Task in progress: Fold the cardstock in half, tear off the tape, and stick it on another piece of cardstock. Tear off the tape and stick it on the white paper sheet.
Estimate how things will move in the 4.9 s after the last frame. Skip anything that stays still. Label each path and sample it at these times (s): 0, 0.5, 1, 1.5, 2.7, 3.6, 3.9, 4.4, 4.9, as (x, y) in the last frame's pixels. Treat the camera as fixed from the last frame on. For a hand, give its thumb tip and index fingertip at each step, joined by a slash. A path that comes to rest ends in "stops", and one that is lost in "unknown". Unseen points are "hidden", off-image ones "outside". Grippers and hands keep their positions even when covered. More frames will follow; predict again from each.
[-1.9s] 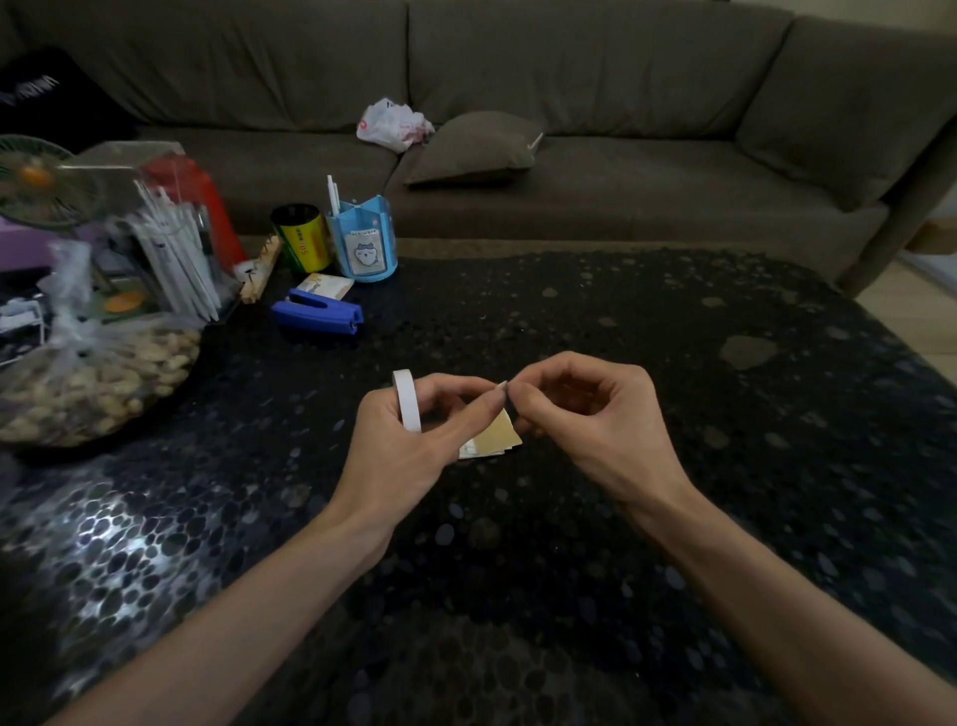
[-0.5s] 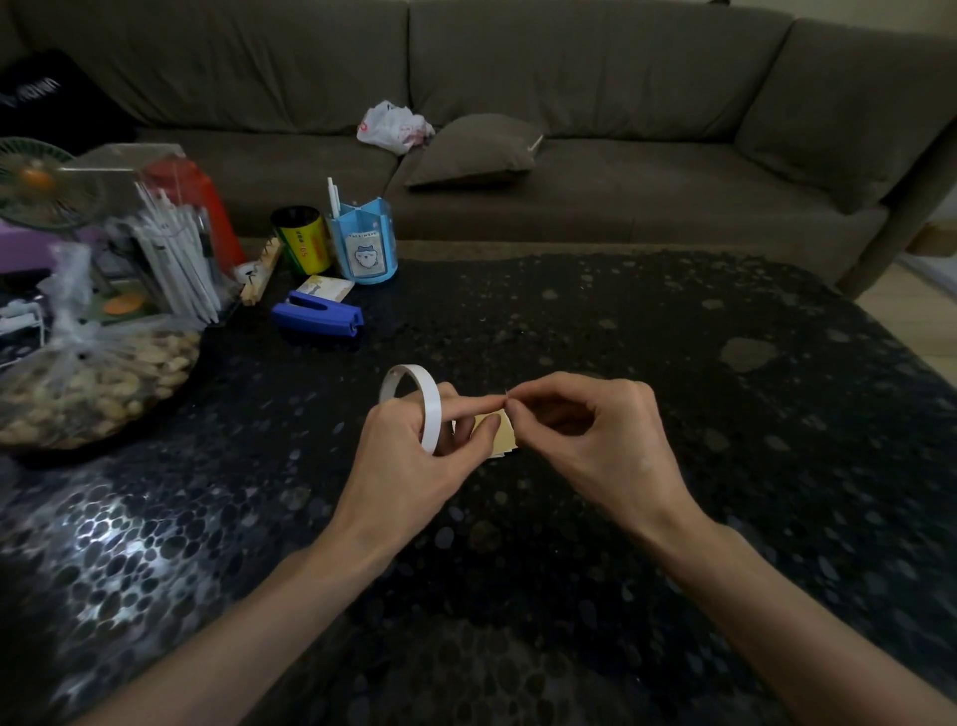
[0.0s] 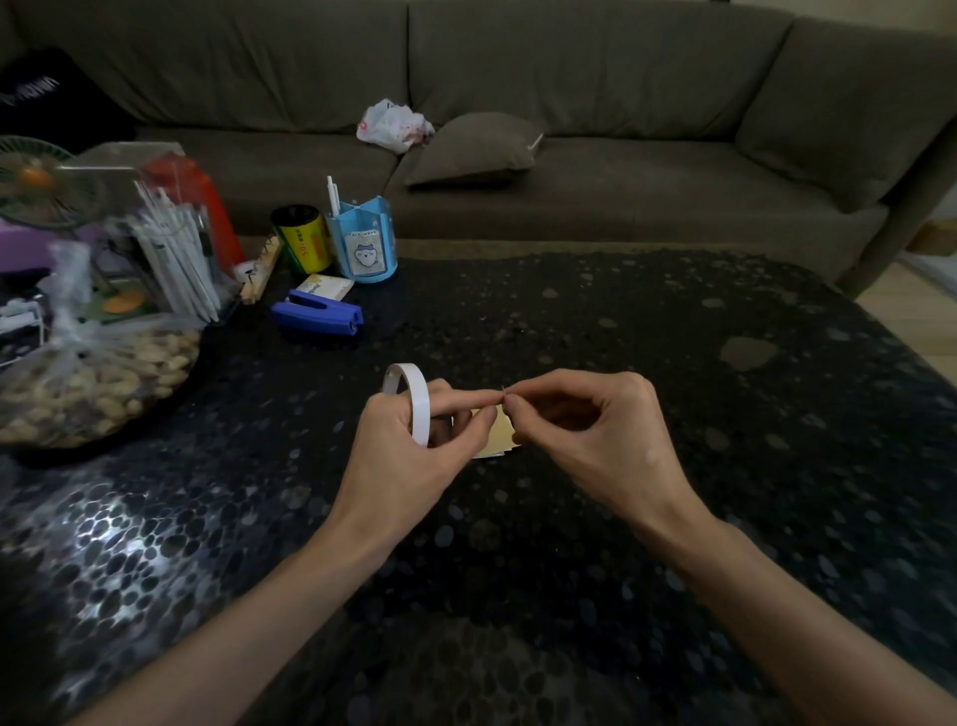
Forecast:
white tape roll: (408, 403) (406, 402) (414, 405) (407, 409) (398, 412) (395, 411) (393, 410) (383, 407) (373, 403)
tan cardstock piece: (498, 433) (498, 433) (498, 433) (498, 433) (498, 433) (498, 433) (498, 433) (479, 418) (486, 424)
small clear tape piece: (504, 394) (504, 392) (508, 388) (502, 386) (483, 392) (480, 390) (477, 390) (462, 386) (452, 382)
small white tape backing scrap: hidden hidden hidden (514, 389) (595, 404) hidden hidden hidden (578, 414)
left hand: (487, 419)/(495, 392) (487, 416)/(495, 390) (493, 423)/(504, 384) (489, 414)/(501, 386) (472, 416)/(478, 391) (468, 413)/(474, 388) (465, 412)/(471, 388) (455, 408)/(459, 384) (445, 401)/(449, 382)
right hand: (515, 406)/(506, 391) (515, 405)/(506, 390) (519, 400)/(512, 388) (522, 397)/(523, 391) (603, 401)/(597, 394) (589, 422)/(571, 396) (539, 423)/(530, 394) (494, 438)/(486, 425) (492, 483)/(486, 474)

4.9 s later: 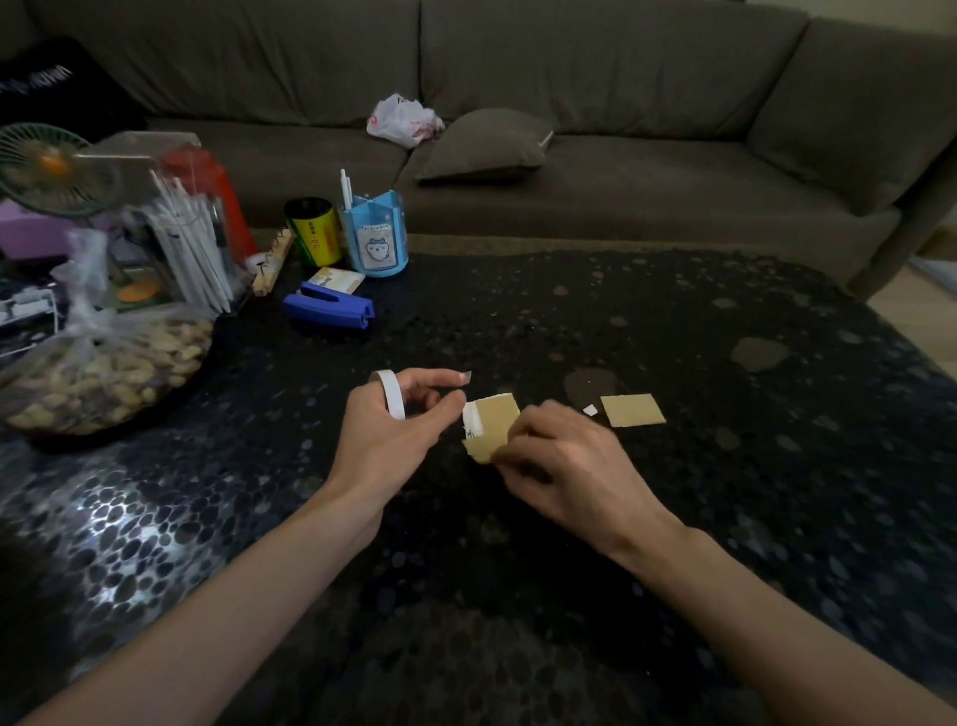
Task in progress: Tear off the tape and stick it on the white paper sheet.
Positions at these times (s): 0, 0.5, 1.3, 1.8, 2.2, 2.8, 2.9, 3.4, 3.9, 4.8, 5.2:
white tape roll: (389, 395) (414, 414) (416, 419) (417, 420) (415, 427) (389, 457) (388, 466) (391, 460) (401, 460) (403, 463) (413, 470)
tan cardstock piece: (481, 448) (498, 494) stops
small clear tape piece: (467, 376) (487, 420) (494, 425) (494, 427) (495, 435) (497, 453) (495, 455) (493, 479) (495, 485) hidden hidden
left hand: (460, 395)/(464, 376) (482, 432)/(487, 423) (483, 437)/(490, 429) (485, 439)/(490, 431) (479, 445)/(488, 435) (457, 474)/(453, 430) (456, 485)/(461, 442) (474, 504)/(479, 462) (480, 501)/(481, 469) (474, 500)/(486, 471) (477, 501)/(506, 479)
right hand: (504, 477)/(498, 468) (508, 482)/(493, 468) (505, 440)/(489, 425) (503, 426)/(497, 429) (503, 427)/(496, 432) (504, 446)/(499, 447) (508, 446)/(499, 450) (517, 496)/(493, 481) (515, 496)/(490, 489) (503, 473)/(494, 476) (503, 471)/(496, 479)

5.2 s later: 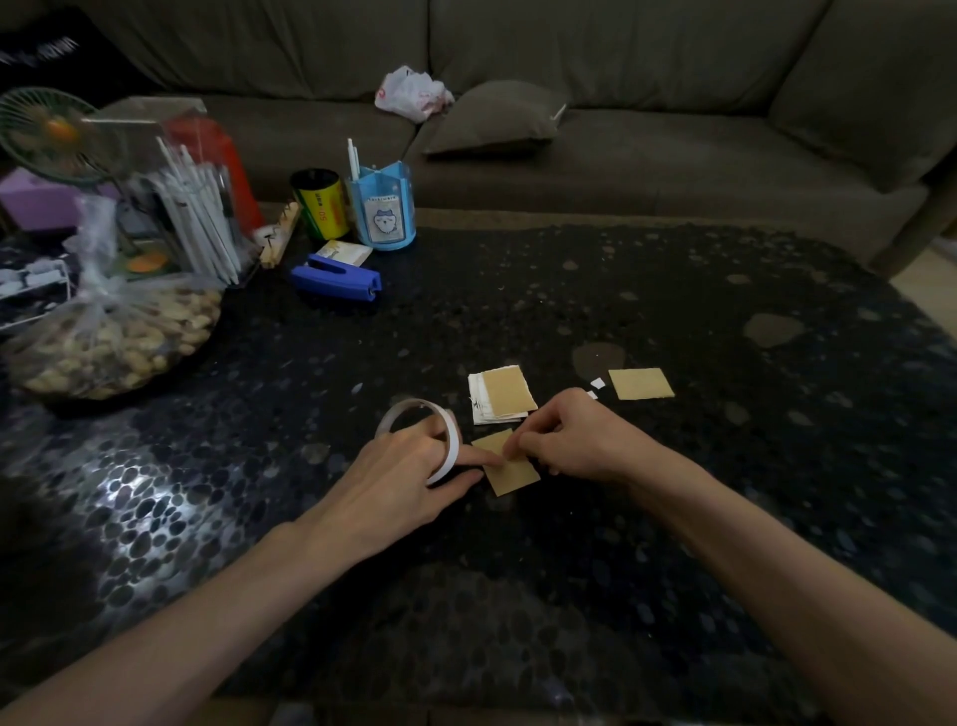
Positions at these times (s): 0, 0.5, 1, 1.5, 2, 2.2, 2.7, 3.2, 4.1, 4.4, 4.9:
white tape roll: (419, 437) (422, 436) (420, 436) (423, 437) (419, 431) (411, 421) (409, 415) (407, 415) (398, 397) (388, 392) (380, 412)
tan cardstock piece: (508, 391) (508, 391) (508, 391) (508, 391) (508, 391) (508, 391) (506, 390) (509, 395) (490, 397) (474, 404) (514, 436)
left hand: (482, 468)/(512, 447) (484, 466)/(513, 444) (482, 466)/(510, 444) (480, 472)/(506, 449) (485, 466)/(501, 454) (499, 462)/(485, 452) (502, 470)/(482, 444) (499, 475)/(484, 446) (471, 378)/(477, 407) (460, 387)/(461, 387) (461, 446)/(461, 427)
right hand: (509, 440)/(501, 448) (513, 435)/(504, 446) (495, 442)/(508, 441) (498, 444)/(508, 436) (512, 439)/(519, 413) (513, 442)/(514, 422) (524, 409)/(521, 390) (518, 406)/(520, 389) (511, 401)/(507, 380) (490, 405)/(492, 370) (525, 418)/(524, 414)

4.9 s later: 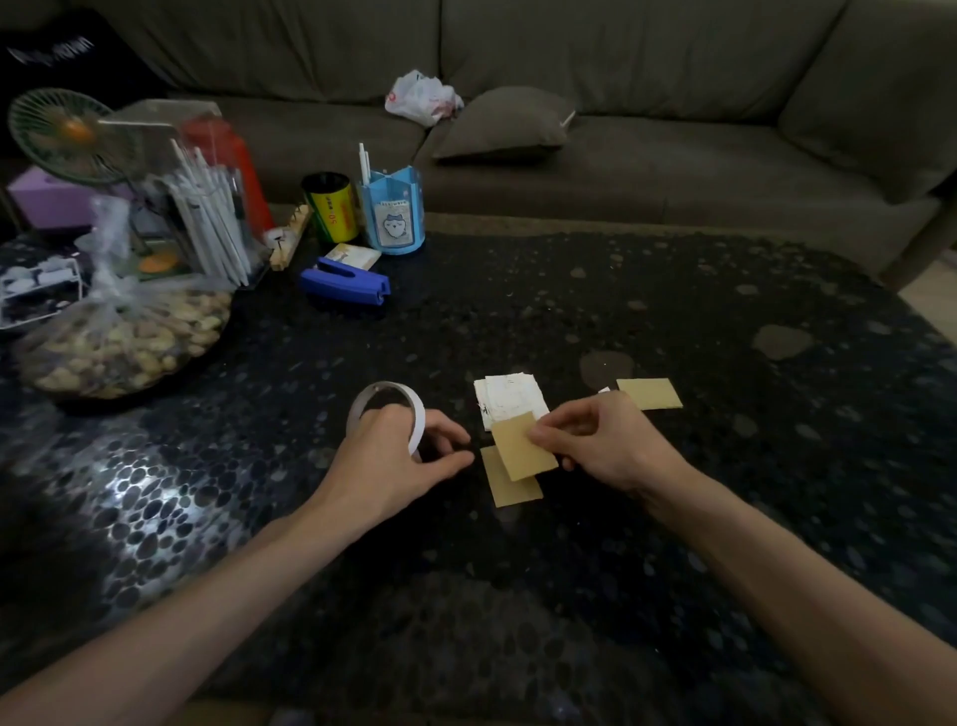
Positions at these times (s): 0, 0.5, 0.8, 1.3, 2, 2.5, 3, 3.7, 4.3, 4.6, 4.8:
white tape roll: (389, 418) (389, 430) (397, 432) (406, 433) (414, 431) (415, 429) (425, 424) (420, 400) (419, 392) stops
tan cardstock piece: (508, 486) (508, 486) (508, 486) (508, 486) (508, 486) (508, 486) (515, 472) (513, 427) (519, 402) stops
tan cardstock piece: (523, 446) (512, 470) (510, 471) (511, 472) (515, 473) (511, 470) (511, 470) (505, 428) (511, 404) stops
left hand: (469, 453)/(468, 435) (472, 478)/(469, 454) (476, 479)/(480, 457) (489, 479)/(486, 462) (499, 478)/(492, 462) (508, 486)/(491, 466) (510, 489)/(494, 444) (499, 409)/(498, 410) (495, 399)/(498, 396) stops
right hand: (533, 427)/(532, 422) (521, 447)/(528, 431) (519, 451)/(530, 433) (517, 453)/(530, 437) (514, 459)/(528, 441) (494, 462)/(526, 429) (509, 478)/(509, 426) (504, 427)/(502, 431) (514, 401)/(504, 388) stops

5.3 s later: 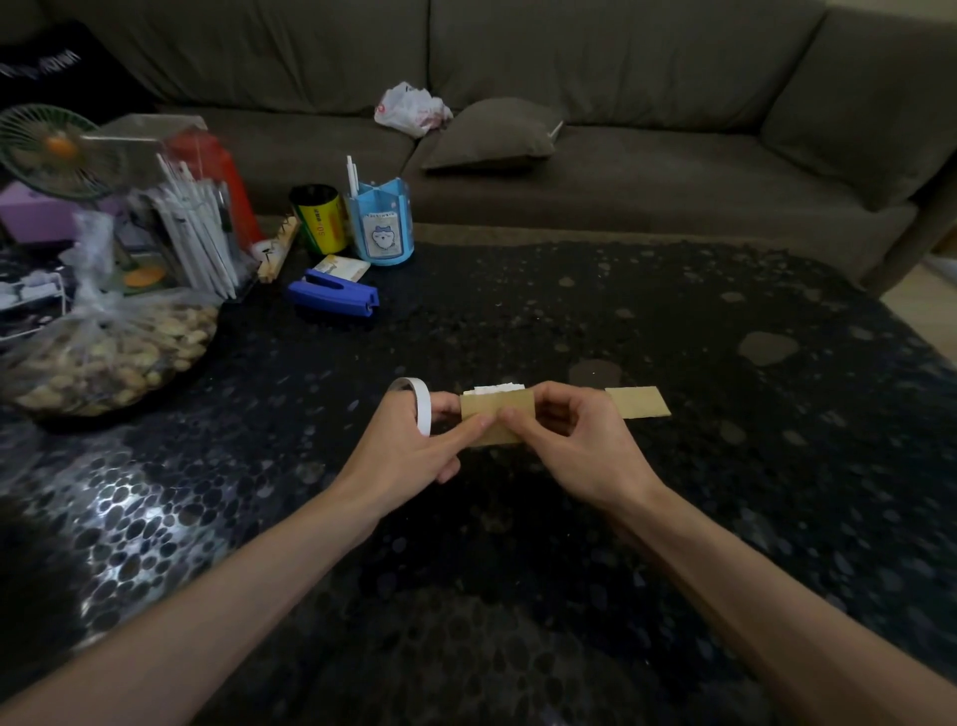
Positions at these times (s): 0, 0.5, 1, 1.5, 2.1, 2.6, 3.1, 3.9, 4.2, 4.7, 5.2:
white tape roll: (414, 406) (415, 405) (412, 406) (418, 413) (466, 398) (462, 394) (474, 384) (477, 386) (461, 410) (487, 408) (480, 458)
tan cardstock piece: (498, 418) (496, 419) (492, 416) (591, 376) (660, 392) stops
tan cardstock piece: (498, 416) (496, 418) (492, 414) (592, 374) (660, 390) stops
small white-backed tape piece: hidden hidden hidden hidden hidden hidden hidden hidden hidden (500, 331) (479, 367)
left hand: (484, 418)/(484, 409) (483, 416)/(484, 413) (480, 414)/(478, 401) (470, 428)/(469, 406) (505, 411)/(502, 422) (496, 423)/(524, 418) (492, 398)/(507, 426) (488, 394)/(506, 412) (491, 396)/(499, 429) (482, 377)/(500, 418) (517, 412)/(552, 455)
right hand: (505, 411)/(497, 398) (502, 414)/(493, 395) (506, 411)/(497, 404) (607, 365)/(604, 356) (614, 361)/(621, 336) (495, 408)/(488, 376) (502, 390)/(507, 385) (501, 393)/(498, 388) (497, 399)/(500, 399) (504, 390)/(502, 334) (499, 402)/(493, 364)

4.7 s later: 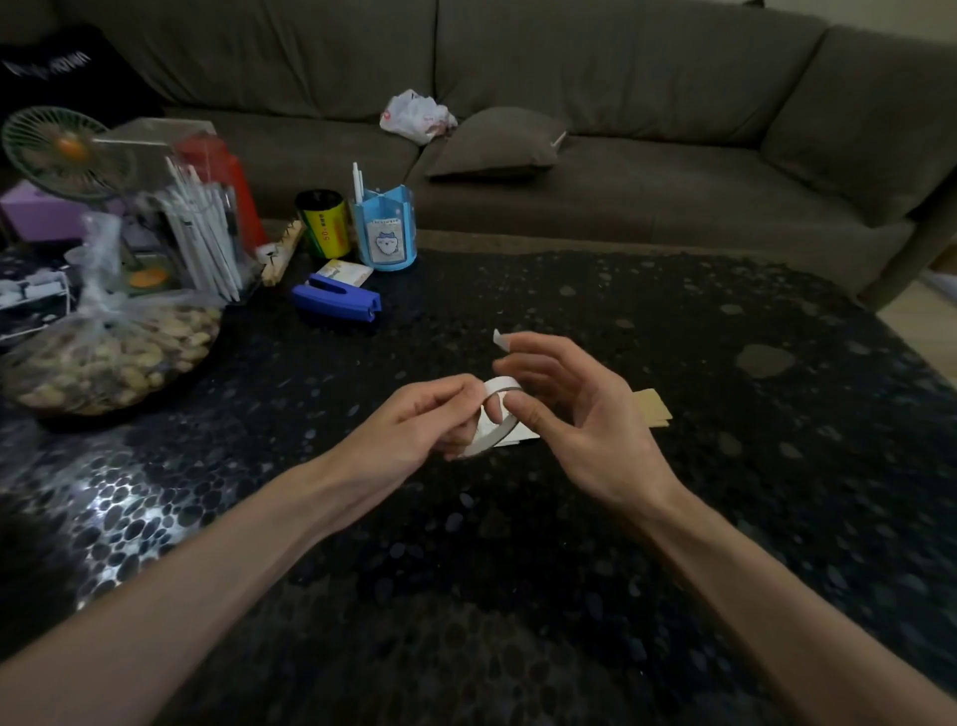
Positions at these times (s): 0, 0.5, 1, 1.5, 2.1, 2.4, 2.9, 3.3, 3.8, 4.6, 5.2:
white tape roll: (487, 416) (480, 465) (417, 378) (376, 365) (405, 377) (424, 384) (436, 387) (439, 390) (451, 399) (454, 408) (454, 410)
small white-backed tape piece: (501, 340) (480, 375) (504, 386) (465, 370) (481, 379) (498, 382) (508, 385) (510, 380) (522, 365) stops
left hand: (482, 385)/(500, 426) (517, 421)/(551, 464) (492, 385)/(501, 372) (455, 374)/(461, 362) (469, 379)/(478, 372) (474, 398)/(492, 381) (483, 408)/(506, 384) (484, 409)/(508, 378) (498, 418)/(525, 375) (492, 429)/(481, 430) (489, 434)/(472, 461)
right hand: (505, 398)/(503, 343) (499, 410)/(493, 373) (508, 415)/(499, 389) (474, 428)/(463, 364) (513, 383)/(511, 371) (513, 390)/(510, 377) (514, 397)/(512, 382) (517, 396)/(512, 380) (527, 380)/(527, 369) (529, 376)/(526, 369) (528, 384)/(523, 371)

